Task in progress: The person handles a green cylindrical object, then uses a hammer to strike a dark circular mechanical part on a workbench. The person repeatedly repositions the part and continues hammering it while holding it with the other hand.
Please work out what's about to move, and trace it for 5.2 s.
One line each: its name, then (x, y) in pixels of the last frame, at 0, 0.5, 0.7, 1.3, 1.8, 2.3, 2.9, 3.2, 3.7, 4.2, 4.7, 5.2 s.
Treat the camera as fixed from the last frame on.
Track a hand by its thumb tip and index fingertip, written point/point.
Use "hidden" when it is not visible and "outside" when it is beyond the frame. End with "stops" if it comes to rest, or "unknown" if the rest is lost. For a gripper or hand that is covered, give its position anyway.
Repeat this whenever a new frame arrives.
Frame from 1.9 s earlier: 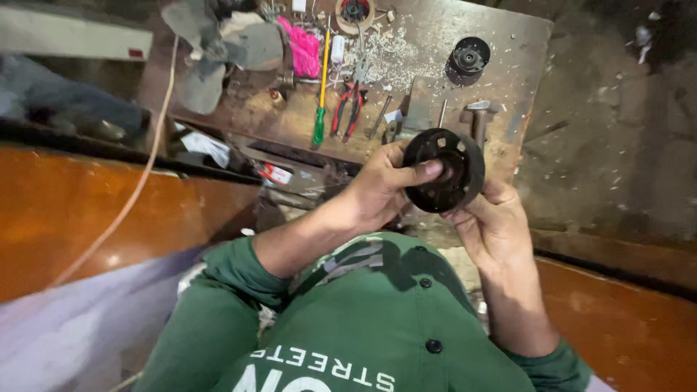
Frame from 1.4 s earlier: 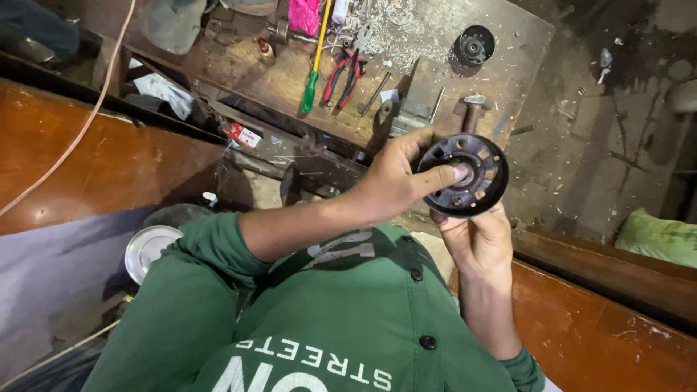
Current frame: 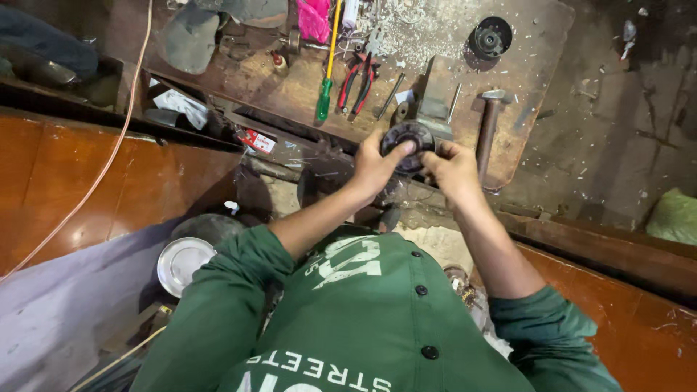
black round motor housing cover: (408, 147) (404, 129) (406, 128) (409, 124) (411, 123) (410, 124) (408, 126) (417, 117) stops
wooden-handled hammer: (487, 133) (487, 133) (487, 133) (485, 132) (498, 133) (472, 164) (462, 166) (460, 160) (468, 163) (475, 170) (478, 161) (492, 152)
left hand: (410, 144)/(398, 141) (406, 128)/(398, 124) (407, 128)/(395, 125) (410, 125)/(398, 121) (413, 123)/(405, 119) (411, 124)/(405, 119) (411, 124)/(404, 118) (424, 117)/(420, 110) (423, 121)/(416, 118) (431, 122)/(421, 117) (422, 120)/(412, 118) (420, 118)/(409, 117)
right hand: (423, 155)/(422, 156) (421, 139)/(422, 129) (419, 136)/(428, 122) (477, 142)/(498, 139) (490, 151)/(502, 142) (477, 202)/(491, 169) (464, 197)/(475, 166) (482, 192)/(494, 156) (498, 199)/(509, 165) (484, 208)/(491, 176) (487, 198)/(494, 168) (493, 193)/(499, 166)

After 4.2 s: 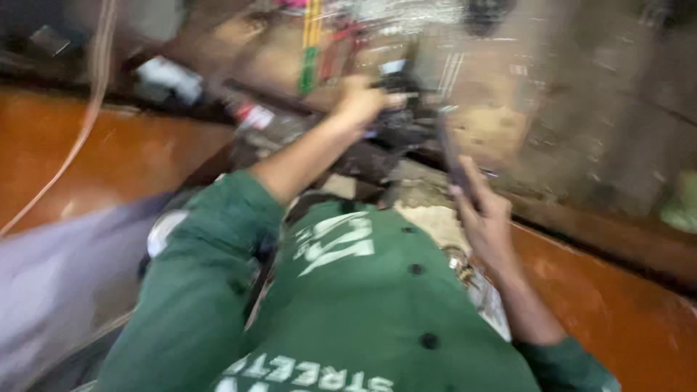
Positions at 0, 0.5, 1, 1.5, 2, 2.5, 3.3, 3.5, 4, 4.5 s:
wooden-handled hammer: (452, 152) (445, 144) (459, 135) (429, 145) (446, 143) (444, 146) (436, 142) (438, 148) (454, 144) (429, 146)
left hand: (402, 100)/(394, 94) (394, 97)/(384, 94) (392, 94)/(381, 94) (392, 101)/(378, 97) (391, 95)/(382, 94) (392, 98)/(379, 95) (394, 100)/(375, 92) (394, 100)/(378, 95) (395, 99)/(378, 92) (397, 97)/(385, 81)
right hand: (453, 194)/(462, 160) (454, 183)/(461, 151) (459, 179)/(465, 150) (444, 183)/(447, 151) (449, 186)/(458, 156) (442, 186)/(449, 156) (448, 181)/(451, 151) (441, 185)/(446, 154) (453, 188)/(459, 157) (440, 178)/(444, 147)

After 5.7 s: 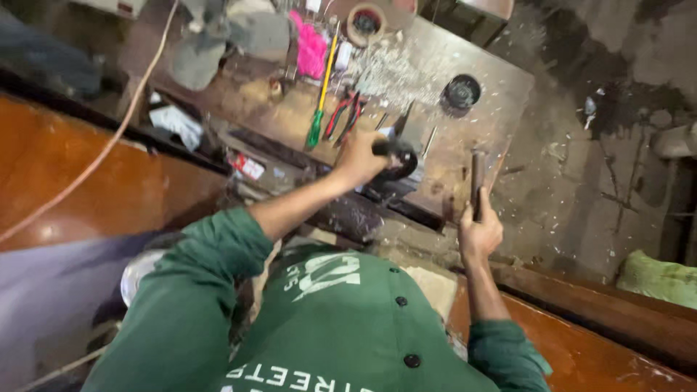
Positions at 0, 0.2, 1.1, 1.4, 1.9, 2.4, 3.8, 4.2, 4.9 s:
black round motor housing cover: (394, 159) (406, 166) (377, 189) (382, 173) (406, 173) (415, 185) (372, 199) (375, 172) (378, 159)
wooden-handled hammer: (477, 183) (468, 180) (454, 166) stops
left hand: (396, 164)/(389, 147) (407, 171)/(403, 152) (377, 188)/(372, 181) (383, 171)/(381, 159) (408, 179)/(401, 158) (421, 199)/(414, 151) (375, 214)/(378, 175) (377, 184)/(384, 156) (380, 171)/(386, 148)
right hand: (468, 203)/(484, 187) (461, 195)/(482, 179) (387, 194)/(385, 184) (402, 188)/(395, 179) (449, 180)/(440, 192) (435, 195)/(427, 184) (407, 208)/(391, 214) (396, 184)/(392, 186) (400, 168)/(401, 161)

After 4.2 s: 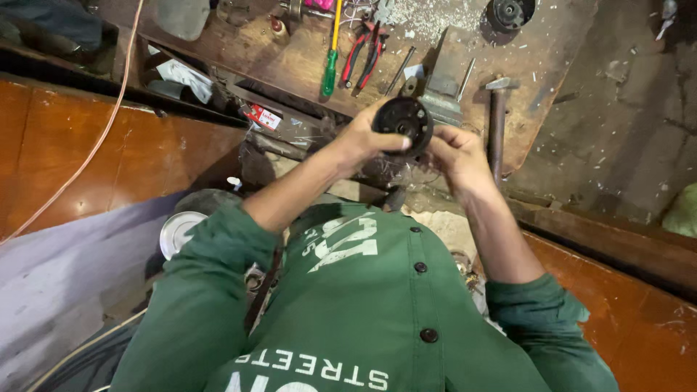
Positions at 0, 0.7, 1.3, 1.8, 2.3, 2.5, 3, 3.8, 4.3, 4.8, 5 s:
black round motor housing cover: (402, 127) (404, 108) (413, 106) (414, 109) (412, 105) (413, 104) (415, 102) stops
wooden-handled hammer: (497, 126) (497, 126) (497, 126) (497, 126) (497, 126) (497, 126) (497, 126) (496, 122) (467, 121) (461, 112) (456, 114)
left hand: (405, 144)/(413, 107) (407, 123)/(413, 93) (415, 123)/(405, 76) (415, 125)/(408, 72) (414, 120)/(409, 77) (414, 120)/(409, 81) (415, 117)/(410, 80) (412, 108)/(413, 79) (416, 110)/(415, 76) stops
right hand: (426, 140)/(422, 142) (431, 116)/(431, 108) (430, 113)/(430, 93) (427, 112)/(429, 100) (427, 107)/(425, 95) (426, 106)/(425, 96) (427, 104)/(429, 98) (487, 133)/(506, 128) (482, 146)/(480, 115) (480, 133)/(470, 114) (477, 133)/(468, 114)

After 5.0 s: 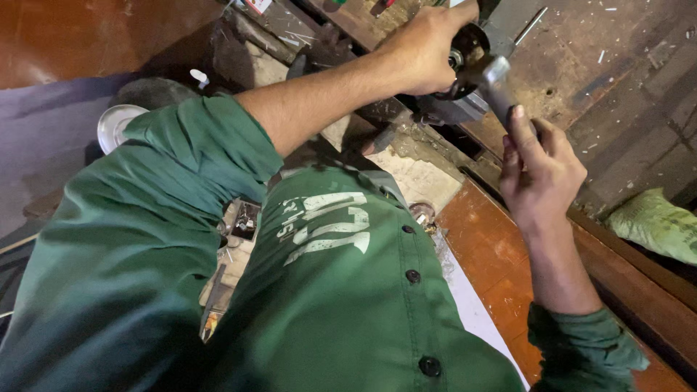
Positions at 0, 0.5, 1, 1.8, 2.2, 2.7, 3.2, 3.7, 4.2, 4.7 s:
black round motor housing cover: (458, 61) (464, 57) (462, 66) (450, 66) (452, 65) (458, 60) (456, 64) (446, 70) (455, 67) (457, 58)
wooden-handled hammer: (502, 105) (500, 107) (497, 118) (487, 118) (488, 123) (522, 144) (504, 142) (465, 133) (507, 147) (513, 139)
left hand: (453, 72)/(471, 23) (455, 66)/(469, 25) (447, 73)/(468, 27) (440, 86)/(437, 48) (441, 84)/(441, 44) (444, 79)/(440, 35) (436, 83)/(432, 43) (436, 89)/(431, 52) (435, 82)/(428, 50) (440, 83)/(436, 46)
right hand: (516, 134)/(517, 110) (513, 141)/(516, 121) (508, 147)/(514, 128) (501, 156)/(507, 130) (506, 155)/(512, 129) (516, 170)/(532, 145) (505, 172)/(517, 146) (483, 166)/(486, 139) (500, 171)/(519, 152) (503, 166)/(514, 144)

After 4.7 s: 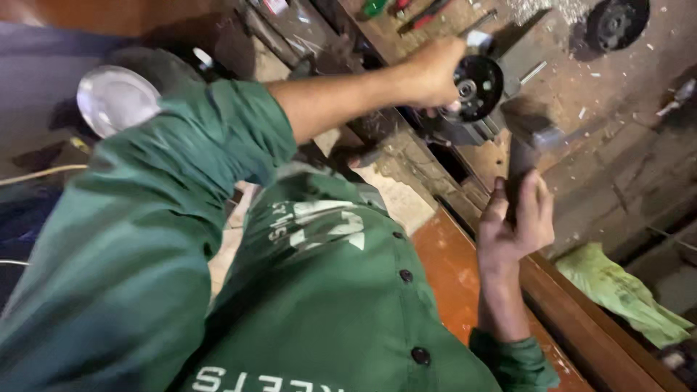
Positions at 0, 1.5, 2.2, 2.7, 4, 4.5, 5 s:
black round motor housing cover: (472, 88) (467, 90) (465, 94) (466, 87) (547, 163) (561, 200) (465, 170)
wooden-handled hammer: (522, 163) (559, 191) (499, 155) (489, 163) (531, 178) (551, 199) (574, 222)
left hand: (453, 107)/(454, 75) (457, 111)/(466, 67) (476, 83)/(470, 66) (480, 83)/(475, 69) (518, 182)/(539, 128) (530, 218)/(557, 168) (453, 178)/(460, 155)
right hand: (505, 188)/(520, 169) (522, 223)/(546, 179) (494, 191)/(512, 165) (492, 191)/(512, 166) (524, 177)/(522, 176) (549, 186)/(564, 174) (488, 187)/(499, 161)

